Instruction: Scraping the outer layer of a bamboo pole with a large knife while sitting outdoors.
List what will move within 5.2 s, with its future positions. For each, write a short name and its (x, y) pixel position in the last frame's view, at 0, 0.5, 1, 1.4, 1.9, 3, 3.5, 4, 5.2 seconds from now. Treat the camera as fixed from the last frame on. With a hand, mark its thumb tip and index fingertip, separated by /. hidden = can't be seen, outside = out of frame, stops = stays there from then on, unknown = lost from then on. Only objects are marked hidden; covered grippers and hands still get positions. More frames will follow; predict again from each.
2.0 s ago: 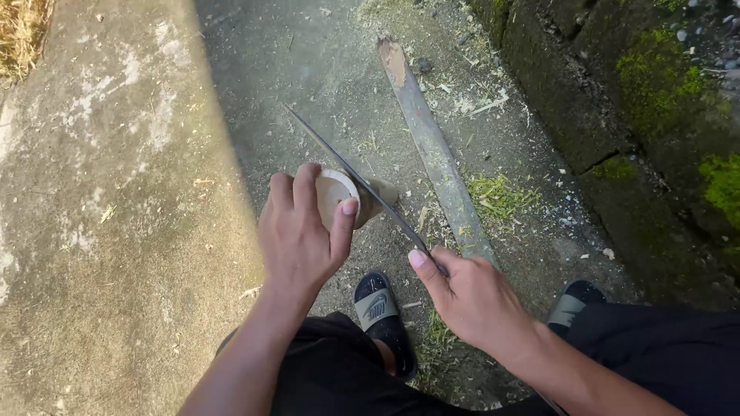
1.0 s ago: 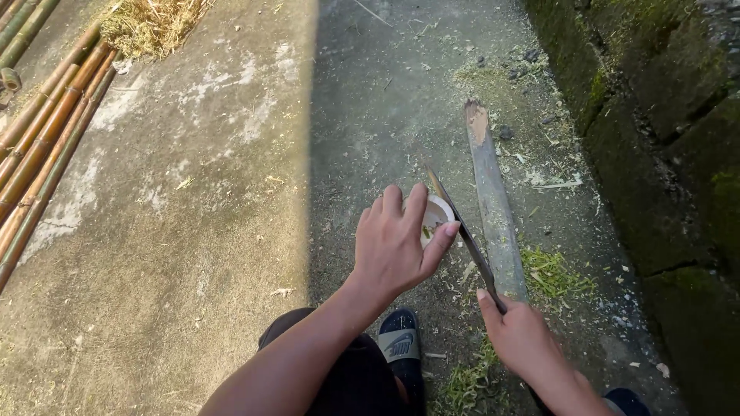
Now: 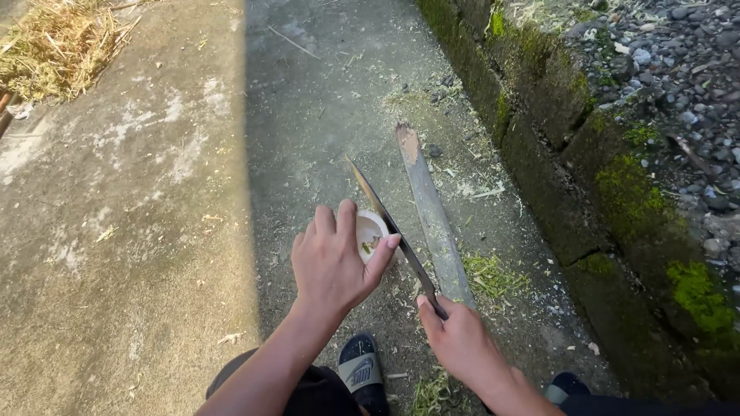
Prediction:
short bamboo pole: (372, 237) (373, 248) (366, 244) (364, 244) (366, 235) (369, 243) (367, 243) (365, 243) (373, 299)
large knife with black handle: (417, 268) (421, 284) (422, 280) (419, 290) (426, 277) (423, 278) (423, 273) (423, 274) (376, 334)
left hand: (395, 239)/(351, 209) (392, 238)/(340, 206) (398, 251)/(339, 211) (381, 234)/(340, 203) (382, 228)/(343, 214) (387, 230)/(347, 204) (387, 229)/(343, 205) (385, 227)/(339, 203) (381, 363)/(330, 324)
right hand: (421, 306)/(428, 326) (422, 304)/(433, 326) (427, 314)/(441, 341) (423, 317)/(435, 349) (427, 307)/(443, 337) (425, 307)/(441, 338) (427, 309)/(440, 336) (427, 310)/(435, 331) (402, 359)/(416, 359)

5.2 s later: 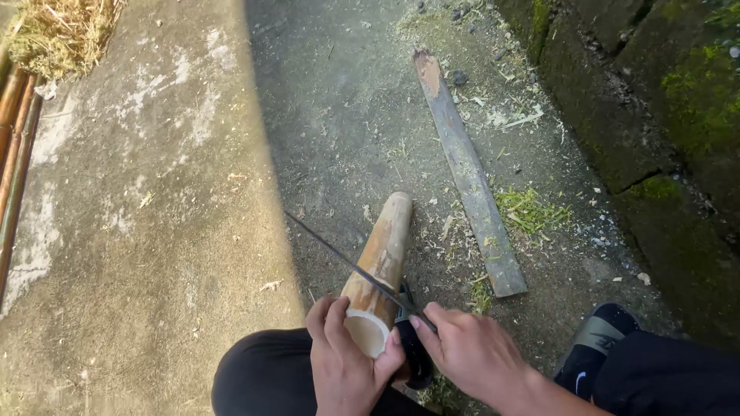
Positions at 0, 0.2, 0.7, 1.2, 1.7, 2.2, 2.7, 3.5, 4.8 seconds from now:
short bamboo pole: (380, 263) (377, 255) (376, 259) (374, 253) (369, 247) (369, 255) (369, 255) (366, 258) (360, 254)
large knife with black handle: (391, 295) (392, 304) (396, 311) (403, 302) (394, 304) (398, 309) (401, 304) (397, 326) (404, 299)
left hand: (394, 327)/(336, 294) (385, 330)/(332, 297) (382, 326)/(326, 298) (383, 323)/(324, 297) (384, 328)/(323, 301) (377, 322)/(316, 302) (376, 322)/(314, 304) (371, 319)/(308, 303) (360, 315)/(299, 301)
right hand: (419, 319)/(434, 317) (420, 331)/(436, 325) (427, 332)/(439, 321) (427, 328)/(440, 319) (422, 330)/(432, 318) (423, 332)/(436, 323) (423, 332)/(436, 320) (417, 333)/(432, 322) (421, 322)/(434, 312)

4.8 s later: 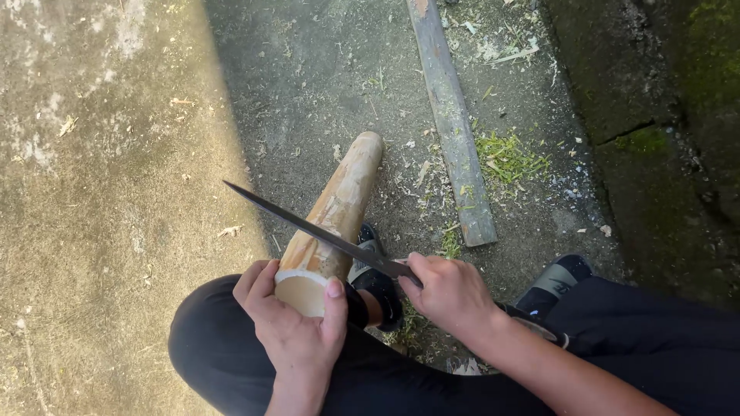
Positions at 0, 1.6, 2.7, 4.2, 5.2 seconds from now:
short bamboo pole: (334, 216) (327, 233) (404, 130) (349, 214) (359, 210)
large knife with black handle: (382, 263) (404, 242) hidden (465, 231) (395, 280)
left hand: (334, 285)/(263, 270) (339, 285)/(264, 263) (431, 80)/(346, 8) (363, 298)/(314, 276) (380, 309)/(323, 279)
right hand: (399, 287)/(414, 278) (414, 262)/(433, 264) unknown

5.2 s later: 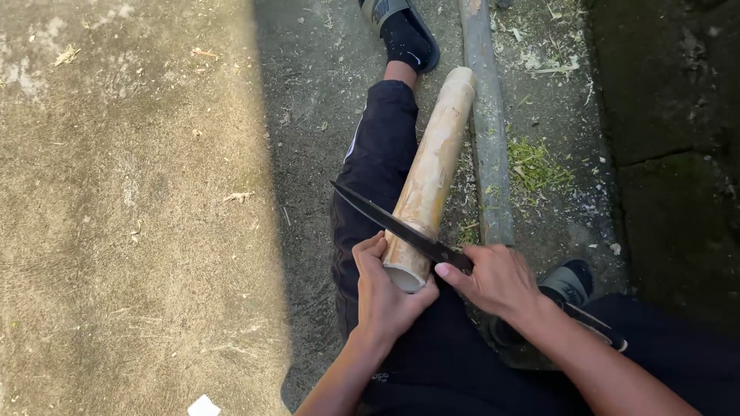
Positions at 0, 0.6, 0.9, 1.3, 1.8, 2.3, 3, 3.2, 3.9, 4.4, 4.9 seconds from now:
large knife with black handle: (445, 254) (451, 274) (460, 260) (454, 276) (453, 269) (454, 270) (455, 263) (471, 238) (457, 255) (456, 257) (455, 262)
right hand: (438, 270)/(473, 275) (439, 283)/(482, 282) (443, 279)/(485, 277) (444, 282)/(481, 278) (446, 278)/(486, 281) (447, 274)/(483, 281) (442, 274)/(481, 276) (452, 258)/(482, 268) (439, 274)/(478, 274) stops

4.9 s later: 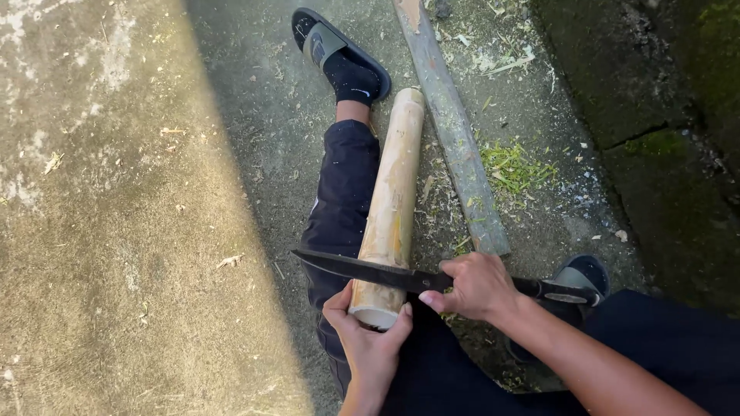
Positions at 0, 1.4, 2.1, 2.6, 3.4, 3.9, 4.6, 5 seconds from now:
short bamboo pole: (391, 208) (383, 205) (370, 203) (372, 189) (377, 205) (347, 210) (389, 202) (501, 250)
large knife with black handle: (434, 282) (422, 284) (425, 268) (408, 262) (427, 261) (475, 162) outside (692, 106)
left hand: (405, 308)/(348, 288) (397, 308)/(346, 297) (366, 293)/(322, 277) (381, 297)/(330, 280) (385, 301)/(334, 284) (332, 286)/(272, 260) (277, 149)/outside (498, 183)/(508, 69)
right hand: (418, 305)/(463, 292) (416, 297)/(457, 291) (412, 280)/(446, 285) (400, 281)/(443, 281) (407, 283)/(446, 281) (473, 175)/(494, 211) outside (608, 161)/(593, 119)

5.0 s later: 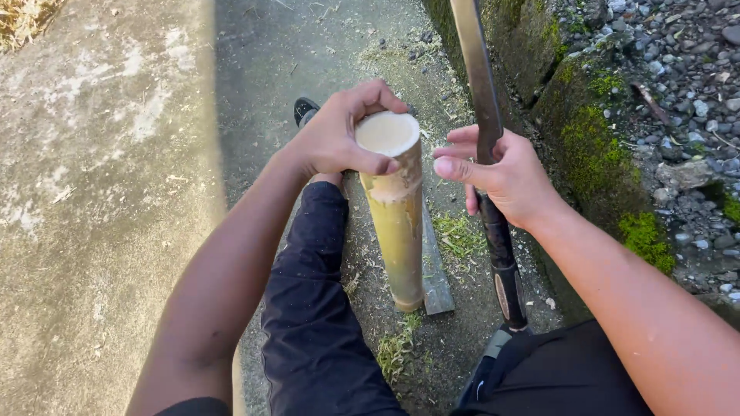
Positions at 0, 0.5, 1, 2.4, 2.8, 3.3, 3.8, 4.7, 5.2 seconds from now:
short bamboo pole: (397, 217) (415, 206) (446, 182) (337, 184) (356, 139) (379, 157) (360, 179) (352, 184) (324, 206)
large knife with black handle: (490, 139) (479, 128) (525, 112) (417, 226) (419, 208) (425, 192) (385, 238) (405, 236) (405, 236)
left hand: (390, 169)/(400, 113) (418, 173)/(403, 118) (413, 279)/(396, 240) (363, 153)/(360, 165) (352, 32)/(380, 86) (342, 125)/(332, 100) (311, 158)/(290, 131) (291, 184)/(272, 153) (255, 213)/(227, 188)
right hand: (448, 162)/(453, 147) (432, 172)/(442, 119) (475, 136)/(484, 111) (409, 192)/(407, 199) (407, 188)/(414, 185) (425, 186)/(415, 220) (380, 240)/(383, 263) (399, 238)/(404, 269) (399, 237)/(410, 271)

